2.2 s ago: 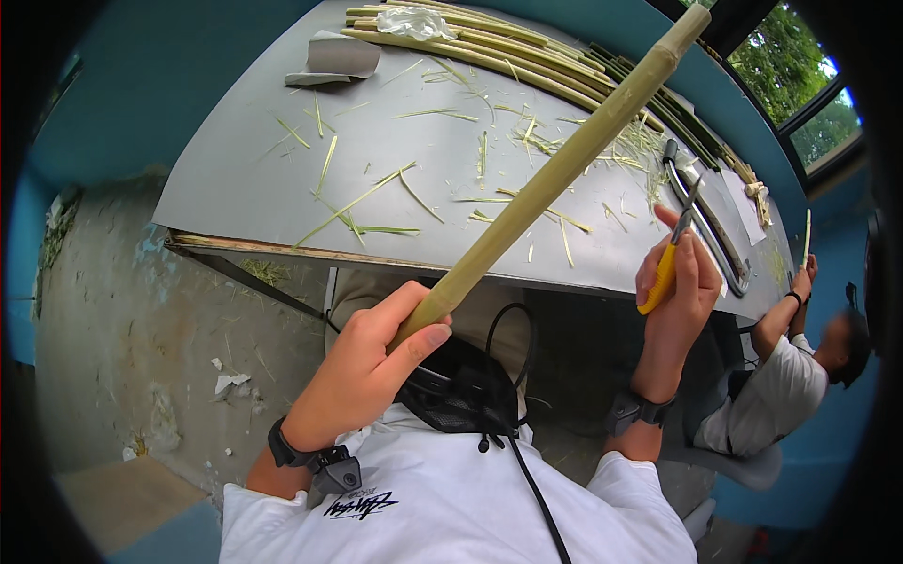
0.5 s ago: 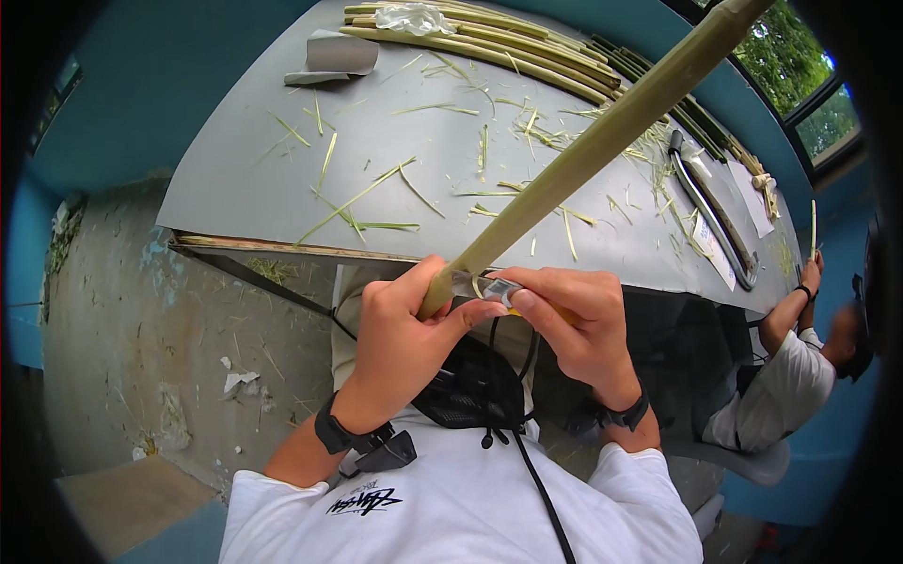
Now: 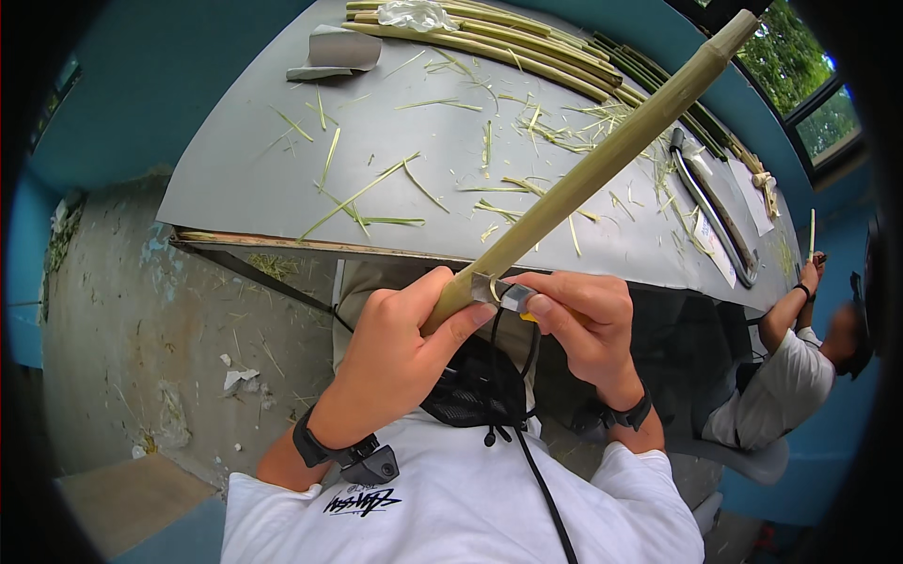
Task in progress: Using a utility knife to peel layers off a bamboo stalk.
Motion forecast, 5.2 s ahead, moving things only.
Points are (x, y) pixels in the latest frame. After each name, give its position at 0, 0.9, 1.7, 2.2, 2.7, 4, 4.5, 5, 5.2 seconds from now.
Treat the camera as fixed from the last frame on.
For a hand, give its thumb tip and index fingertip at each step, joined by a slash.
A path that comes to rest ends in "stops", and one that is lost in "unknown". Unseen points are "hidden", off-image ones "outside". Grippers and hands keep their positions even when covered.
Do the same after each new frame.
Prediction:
peeled bamboo stalk: (590, 172) (546, 159) (584, 188) (549, 177) (540, 186) (526, 174) (513, 167) (500, 198) (377, 104)
yellow utility knife: (529, 303) (697, 260) (670, 196) (630, 184) (640, 183) (618, 204) (591, 211) (668, 196) (690, 194)
left hand: (490, 306)/(453, 317) (449, 315)/(459, 316) (464, 321)/(476, 322) (426, 321)/(432, 307) (409, 319)/(406, 295) (387, 314)/(382, 291) (378, 311)/(373, 287) (343, 310)/(339, 292) (312, 283)/(317, 260)
right hand: (530, 298)/(513, 277) (709, 251)/(688, 233) (644, 164)/(642, 143) (598, 157)/(587, 159) (614, 150)/(593, 155) (565, 179)/(557, 176) (532, 189)/(527, 185) (633, 183)/(631, 189) (661, 160)/(661, 173)

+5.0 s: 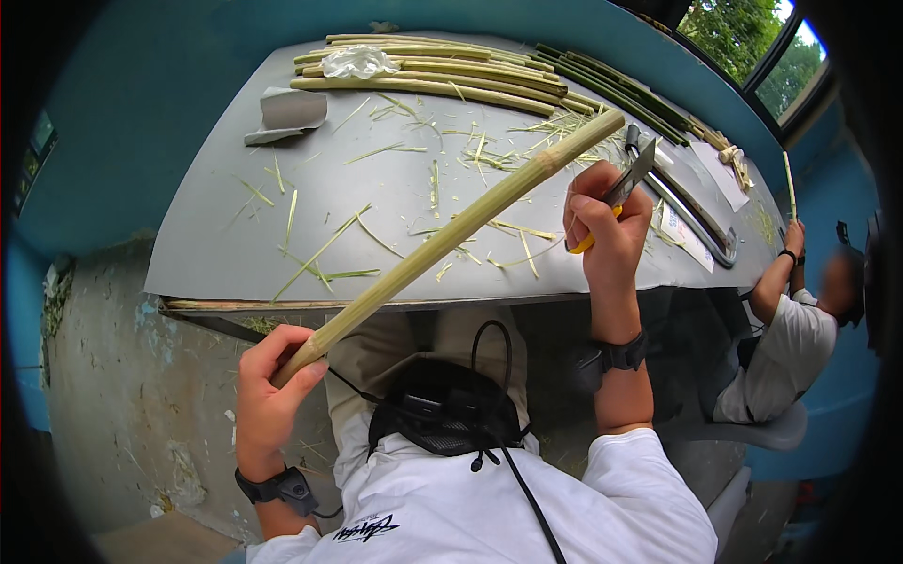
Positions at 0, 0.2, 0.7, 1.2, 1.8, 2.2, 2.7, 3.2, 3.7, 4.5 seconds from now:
peeled bamboo stalk: (451, 235) (323, 165) (453, 155) (485, 148) (495, 153) (460, 153) (484, 156) (476, 173) (474, 163) (485, 156)
yellow utility knife: (615, 202) (641, 193) (467, 310) (445, 314) (448, 311) (439, 309) (463, 277) (593, 210) (459, 308) (454, 293)
left hand: (320, 361)/(315, 345) (289, 340)/(291, 318) (399, 317)/(398, 279) (433, 324)/(401, 282) (429, 323)/(400, 277) (422, 315)/(389, 283) (433, 298)/(400, 297) (398, 326)/(412, 302) (441, 327)/(425, 296) (442, 302)/(393, 311)
right hand: (577, 196)/(576, 203) (606, 165)/(608, 178) (458, 329)/(452, 295) (440, 330)/(434, 310) (442, 323)/(429, 298) (429, 322)/(413, 292) (457, 290)/(442, 258) (591, 203)/(569, 186) (453, 317)/(443, 296) (449, 308)/(439, 280)

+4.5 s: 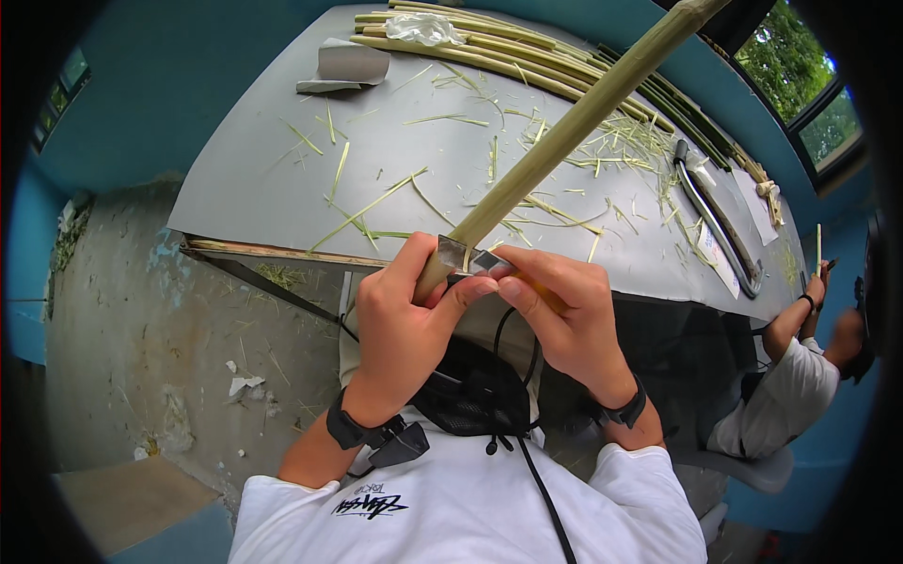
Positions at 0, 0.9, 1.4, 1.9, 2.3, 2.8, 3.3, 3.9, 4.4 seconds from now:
peeled bamboo stalk: (560, 141) (562, 141) (536, 144) (447, 122) (560, 136) (540, 137) (572, 135) (577, 136) (625, 174)
yellow utility knife: (508, 271) (615, 207) (619, 200) (692, 194) (664, 194) (512, 290) (513, 289) (509, 290) (516, 290)
left hand: (496, 278)/(440, 279) (463, 301)/(452, 269) (440, 297)/(429, 270) (402, 286)/(405, 266) (477, 290)/(490, 282) (496, 304)/(478, 267) (489, 299)/(467, 260) (491, 297)/(451, 268) (493, 297)/(432, 291)
right hand: (500, 285)/(495, 255) (562, 216)/(579, 214) (573, 192)/(580, 208) (655, 177)/(666, 195) (628, 184)/(645, 200) (495, 307)/(511, 290) (504, 300)/(509, 288) (500, 297)/(497, 285) (508, 296)/(514, 284)

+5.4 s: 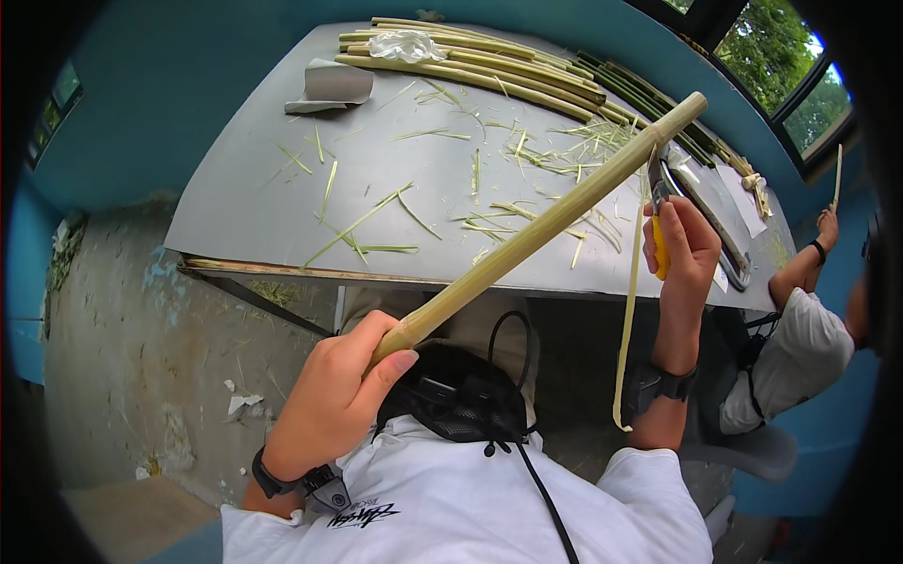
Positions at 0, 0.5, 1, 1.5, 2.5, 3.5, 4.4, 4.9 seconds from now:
peeled bamboo stalk: (550, 226) (501, 165) (515, 217) (505, 219) (468, 168) (564, 198) (501, 147) (481, 150)
yellow utility knife: (659, 223) (652, 242) (642, 201) (642, 211) (777, 223) (705, 178) (519, 271) (485, 294)
long thin bamboo strip: (626, 324) (475, 256) (516, 293) (568, 263) hidden (618, 210) stops
left hand: (413, 355)/(401, 348) (388, 320)/(377, 319) (370, 339)/(358, 330) (348, 326)/(337, 321) (364, 325)/(372, 318) (425, 334)/(432, 327) (455, 298)/(450, 274) (464, 311)/(450, 283)
right hand: (666, 202)/(647, 205) (624, 237)/(622, 240) (601, 183)/(599, 191) (594, 192)/(592, 192) (779, 184)/(769, 163) (645, 135)/(666, 128) (506, 289)/(518, 273) (470, 310)/(486, 298)

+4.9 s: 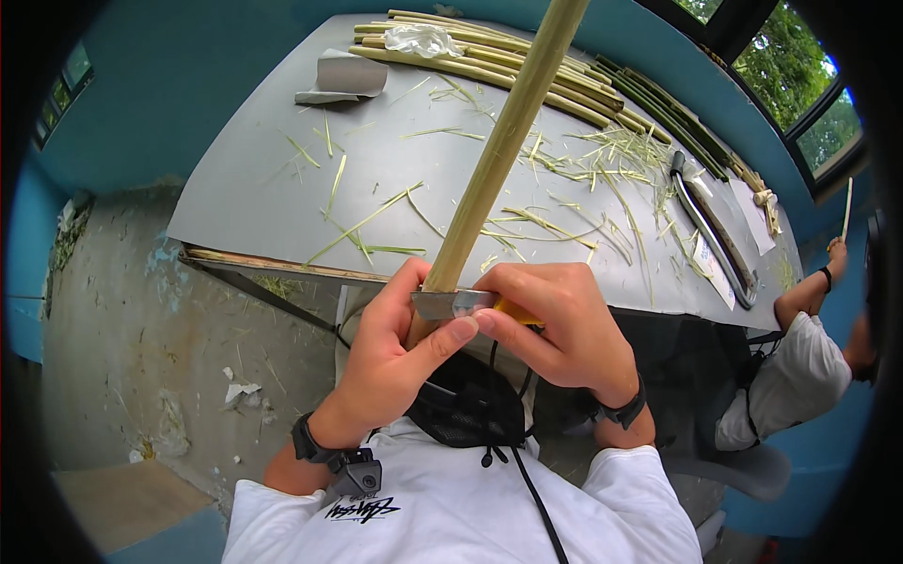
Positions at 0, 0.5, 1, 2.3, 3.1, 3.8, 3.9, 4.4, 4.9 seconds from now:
peeled bamboo stalk: (498, 155) (506, 158) (518, 177) (540, 205) (514, 171) (502, 173) (512, 178) (513, 172) (504, 166)
yellow utility knife: (492, 305) (489, 300) (731, 197) (702, 140) (617, 149) (555, 188) (623, 131) (578, 207) (617, 185)
left hand: (470, 322)/(458, 291) (466, 302)/(455, 295) (448, 340)/(443, 348) (457, 355)/(455, 342) (442, 326)/(444, 316) (437, 323)/(435, 314) (437, 330)/(435, 321) (438, 336)/(435, 323) (427, 330)/(428, 320)
right hand: (476, 320)/(493, 308) (468, 312)/(488, 296) (750, 153)/(710, 150) (693, 133)/(680, 126) (602, 166)/(601, 153) (545, 203)/(550, 182) (608, 147)/(609, 141) (540, 221)/(570, 210) (577, 167)/(578, 172)

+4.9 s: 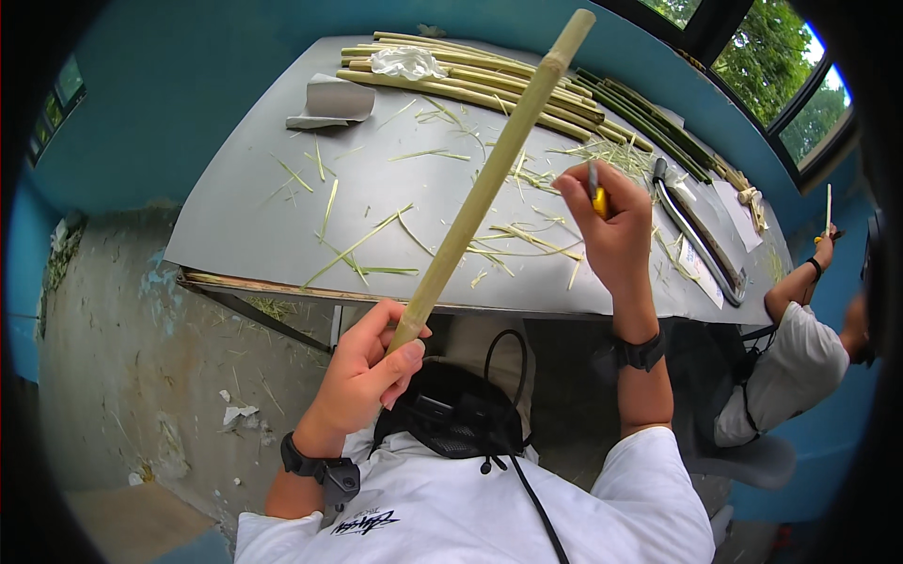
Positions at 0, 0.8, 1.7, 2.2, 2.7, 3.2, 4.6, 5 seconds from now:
peeled bamboo stalk: (488, 183) (477, 181) (470, 170) (467, 154) (465, 150) (463, 155) (466, 158) (469, 163)
yellow utility knife: (598, 195) (558, 218) (514, 270) (472, 282) (463, 289) stops
left hand: (422, 344)/(422, 335) (422, 334)/(424, 322) (465, 290)/(449, 265) (458, 293)/(431, 266) (455, 301)/(420, 271) (455, 307)/(410, 283) (430, 315)/(427, 280) (426, 309)/(435, 273)
right hand: (559, 181)/(559, 184) (525, 219)/(535, 221) (500, 285)/(506, 263) (462, 297)/(453, 269) (460, 290)/(453, 277) (454, 295)/(446, 284) (463, 289)/(450, 279) (463, 292)/(448, 275)

